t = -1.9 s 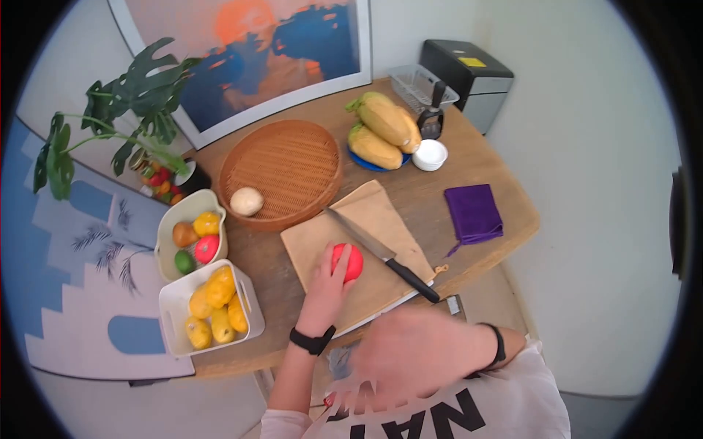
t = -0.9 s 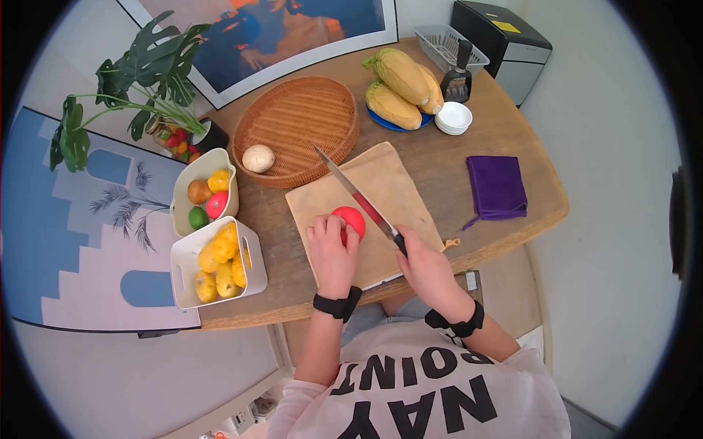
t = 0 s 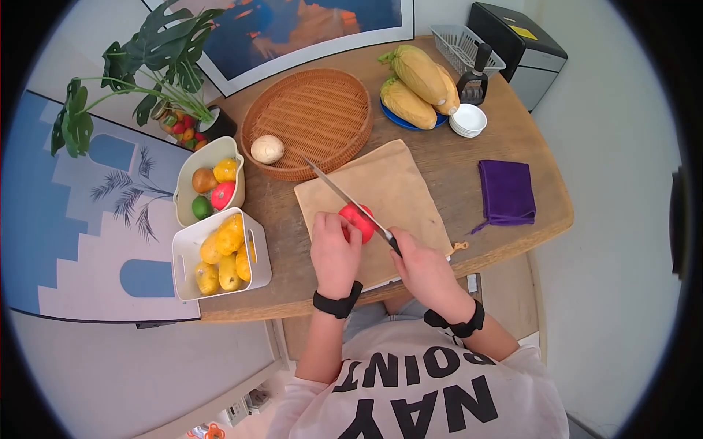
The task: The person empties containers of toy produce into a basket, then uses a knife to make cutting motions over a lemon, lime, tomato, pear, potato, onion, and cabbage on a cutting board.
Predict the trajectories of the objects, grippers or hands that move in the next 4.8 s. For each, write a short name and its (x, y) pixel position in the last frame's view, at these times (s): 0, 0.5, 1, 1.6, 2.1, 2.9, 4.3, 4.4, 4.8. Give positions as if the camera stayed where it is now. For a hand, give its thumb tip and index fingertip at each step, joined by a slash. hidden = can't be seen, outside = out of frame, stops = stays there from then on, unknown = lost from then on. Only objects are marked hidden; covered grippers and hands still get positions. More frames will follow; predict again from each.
black-handled kitchen knife: (364, 215) (361, 224) (358, 230) (393, 214) (391, 214) (364, 215) (348, 230) (351, 221) (393, 213)
left hand: (350, 227)/(344, 226) (346, 233)/(341, 233) (342, 237)/(337, 232) (364, 235)/(352, 209) (352, 226)/(347, 212) (346, 218)/(340, 217) (341, 228)/(330, 227) (344, 224)/(328, 219) (360, 227)/(359, 204)
right hand: (395, 256)/(394, 234) (395, 262)/(392, 244) (394, 263)/(391, 245) (415, 249)/(418, 232) (411, 248)/(413, 229) (390, 253)/(389, 230) (381, 261)/(375, 240) (384, 259)/(380, 237) (414, 245)/(414, 228)

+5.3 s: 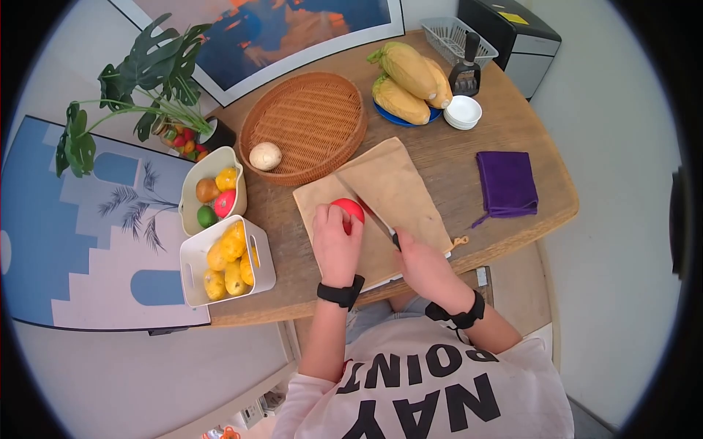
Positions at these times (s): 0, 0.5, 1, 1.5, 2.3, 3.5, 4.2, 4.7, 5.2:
red toy tomato: (347, 216) (349, 215) (347, 217) (346, 216) (208, 172) stops
black-handled kitchen knife: (377, 219) (358, 213) (352, 218) (348, 215) (356, 217) (388, 208) (388, 211) (387, 208) (381, 207)
cream toy onion: (265, 156) (265, 156) (265, 156) (265, 156) (265, 156) (271, 154) (308, 154) (359, 223) (352, 223)
left hand: (353, 217)/(344, 220) (346, 219)/(338, 220) (339, 221)/(332, 224) (334, 224)/(326, 227) (328, 222)/(312, 216) (268, 157)/(270, 144) (319, 166)/(293, 152) (371, 236)/(357, 219) (358, 228)/(347, 220)
right hand: (399, 255)/(399, 234) (384, 250)/(383, 228) (379, 253)/(377, 228) (381, 254)/(376, 227) (388, 252)/(385, 228) (408, 235)/(412, 224) (406, 235)/(411, 223) (407, 237)/(409, 221) (403, 247)/(405, 226)

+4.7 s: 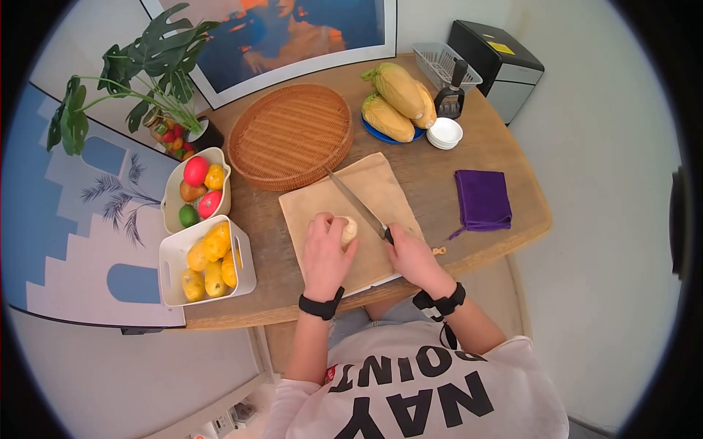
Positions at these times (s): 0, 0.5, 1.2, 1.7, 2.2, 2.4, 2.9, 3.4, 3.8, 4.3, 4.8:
black-handled kitchen knife: (370, 217) (367, 214) (351, 218) (344, 220) (341, 215) (344, 221) (341, 223) (337, 225) (336, 229) stops
cream toy onion: (344, 229) (339, 229) (333, 228) (334, 230) (331, 230) (332, 230) (329, 228) (330, 227) (329, 227) (330, 227) (335, 224)
left hand: (355, 242)/(343, 225) (344, 233)/(334, 225) (334, 233)/(325, 224) (333, 236)/(323, 227) (328, 237)/(319, 230) (328, 238)/(321, 229) (327, 239)/(321, 235) (326, 240)/(320, 238) stops
right hand: (388, 246)/(391, 231) (387, 253)/(388, 234) (376, 254)/(379, 237) (373, 255)/(374, 239) (370, 257)/(372, 239) (370, 257)/(370, 242) (369, 259)/(368, 240) (367, 259)/(364, 240) stops

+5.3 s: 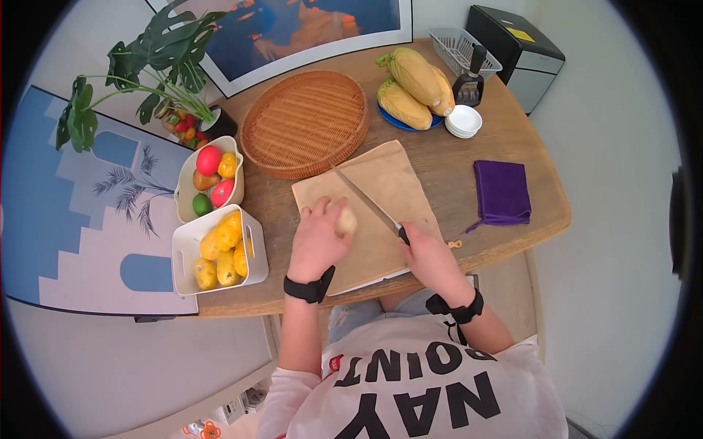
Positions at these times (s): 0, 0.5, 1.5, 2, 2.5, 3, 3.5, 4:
black-handled kitchen knife: (382, 214) (371, 202) (357, 214) (350, 218) (344, 220) (343, 219) (337, 223) (333, 227)
left hand: (343, 233)/(344, 206) (341, 230)/(326, 213) (334, 233)/(323, 220) (331, 233)/(320, 218) (325, 231)/(316, 222) (326, 232)/(316, 224) (320, 231)/(317, 232) (321, 232)/(317, 233)
right hand: (404, 246)/(405, 228) (393, 243)/(396, 222) (382, 249)/(384, 234) (377, 248)/(378, 232) (372, 253)/(374, 240) (373, 251)/(373, 235) (371, 256)/(369, 239) (370, 257)/(367, 243)

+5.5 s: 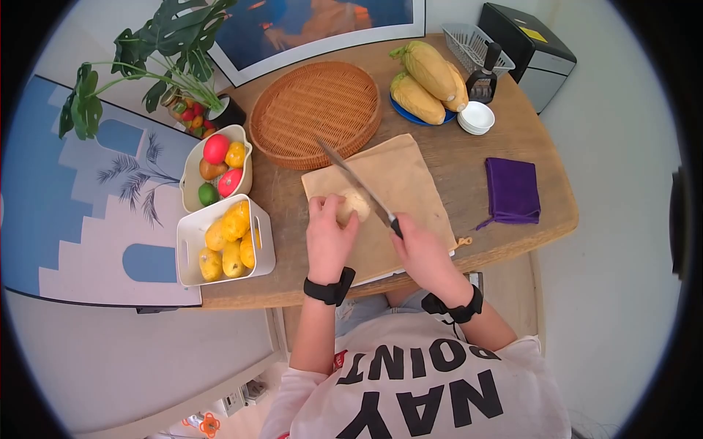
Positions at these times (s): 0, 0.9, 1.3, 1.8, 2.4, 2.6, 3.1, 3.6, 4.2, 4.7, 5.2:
black-handled kitchen knife: (371, 200) (368, 202) (365, 201) (366, 204) (366, 203) (364, 203) (364, 203) (360, 208) (382, 196) (382, 190) (374, 202)
left hand: (352, 215)/(342, 203) (349, 213)/(339, 205) (345, 217)/(338, 209) (346, 215)/(340, 214) (348, 216)/(344, 213) (349, 214)/(345, 212) (350, 216)/(344, 213) (348, 217)/(343, 217) (365, 222)/(359, 198) (367, 212)/(359, 205) (358, 213)/(351, 209)

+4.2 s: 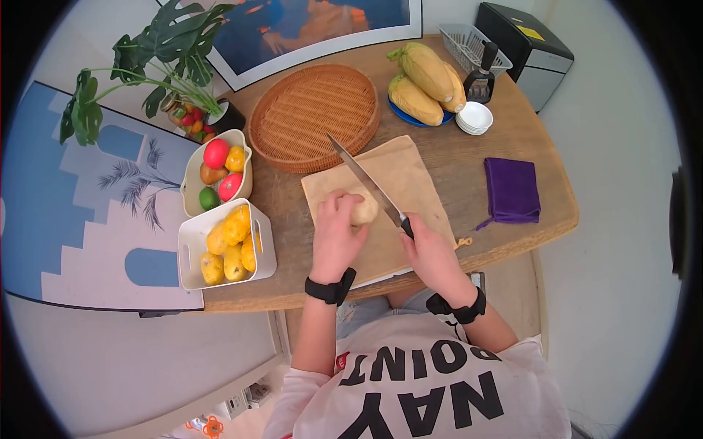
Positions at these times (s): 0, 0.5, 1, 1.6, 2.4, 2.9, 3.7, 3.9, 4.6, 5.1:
black-handled kitchen knife: (381, 199) (381, 192) (373, 205) (367, 208) (367, 209) (373, 206) (375, 205) (372, 200) (378, 204) (392, 197)
left hand: (364, 224)/(358, 201) (367, 214)/(358, 207) (357, 216)/(350, 212) (354, 217)/(349, 216) (353, 219)/(349, 218) (357, 221)/(352, 219) (358, 216)/(351, 214) (358, 215)/(353, 214) (365, 213)/(347, 202) (364, 216)/(342, 179)
right hand: (403, 236)/(407, 219) (402, 234)/(408, 218) (396, 239)/(402, 224) (393, 246)/(397, 230) (394, 244)/(400, 234) (400, 241)/(407, 234) (401, 241)/(407, 235) (400, 241)/(408, 233) (403, 240)/(410, 232) (414, 237)/(421, 228)

